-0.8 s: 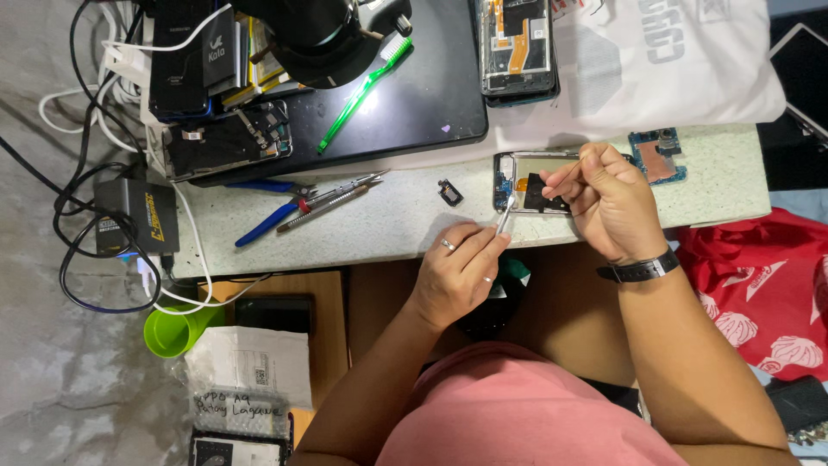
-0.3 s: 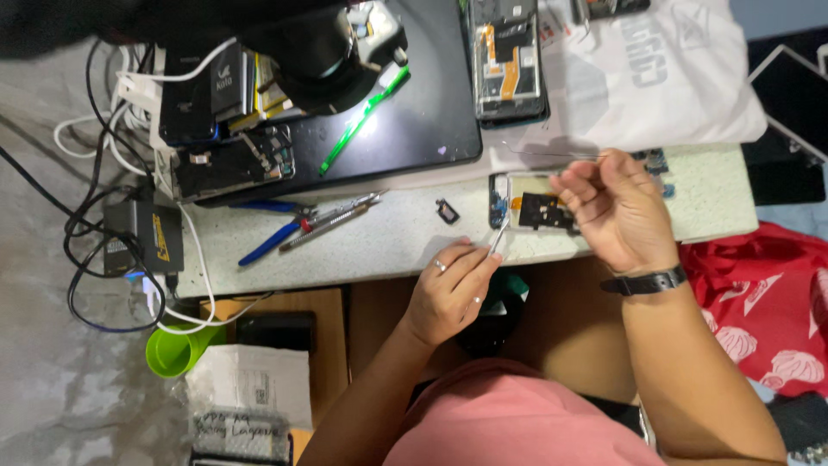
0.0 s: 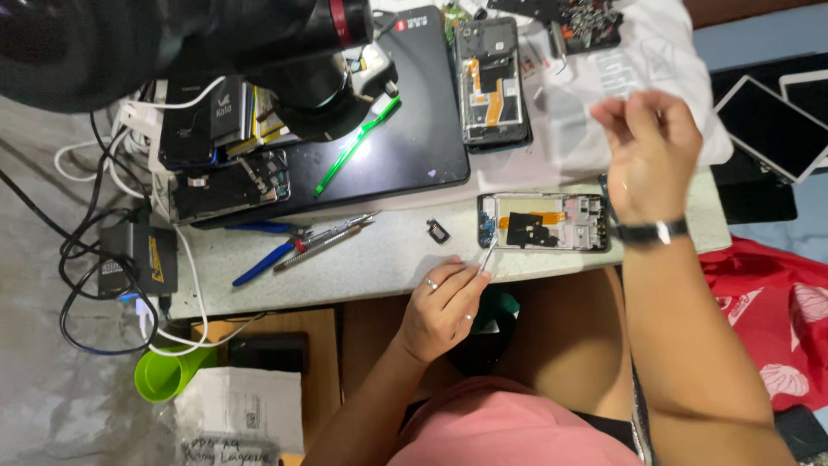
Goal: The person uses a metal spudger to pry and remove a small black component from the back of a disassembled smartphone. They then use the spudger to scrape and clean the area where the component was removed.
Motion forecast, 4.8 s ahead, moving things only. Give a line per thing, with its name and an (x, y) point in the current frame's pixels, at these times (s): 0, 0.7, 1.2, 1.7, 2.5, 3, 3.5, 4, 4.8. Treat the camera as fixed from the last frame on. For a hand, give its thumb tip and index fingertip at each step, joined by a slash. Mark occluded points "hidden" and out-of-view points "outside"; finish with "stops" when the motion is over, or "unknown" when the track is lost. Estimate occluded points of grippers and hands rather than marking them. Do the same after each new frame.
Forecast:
metal spudger: (488, 255) (479, 256) (414, 225) (419, 226) (432, 235) (431, 237) (435, 252) (467, 243) (483, 247)
left hand: (476, 291)/(485, 272) (470, 281)/(478, 263) (424, 245)/(429, 227) (443, 246)/(435, 230) (439, 254)/(445, 238) (436, 253)/(441, 232) (446, 258)/(446, 233) (467, 258)/(471, 239) (484, 275)/(486, 252)
right hand: (632, 103)/(636, 101) (545, 149)/(554, 140) (485, 254)/(496, 213) (486, 251)/(496, 221) (487, 252)/(488, 214) (489, 252)/(489, 213) (490, 250)/(492, 212) (491, 252)/(498, 212) (492, 249)/(491, 216)

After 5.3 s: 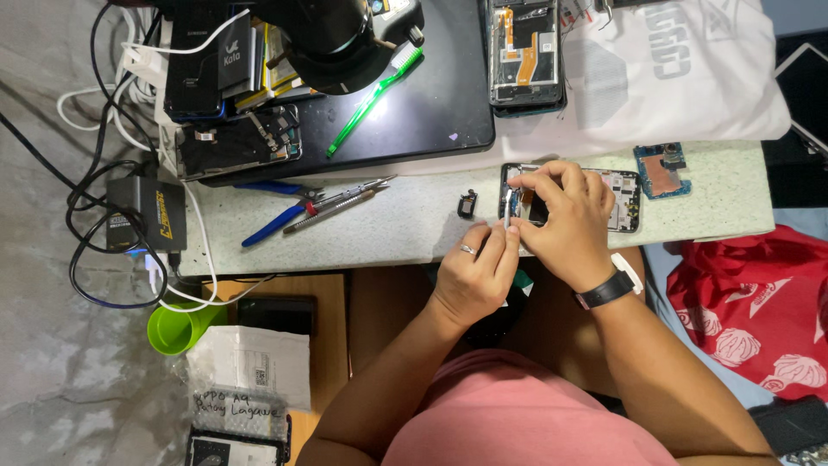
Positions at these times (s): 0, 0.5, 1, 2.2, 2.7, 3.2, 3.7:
metal spudger: (506, 220) (505, 219) (493, 223) (493, 180) (496, 180) (483, 186) (422, 180)
left hand: (507, 248)/(510, 223) (508, 246)/(508, 223) (494, 232)/(494, 220) (508, 191)/(508, 190) (504, 201)/(506, 196) (491, 213)/(491, 213) (430, 203)/(438, 192)

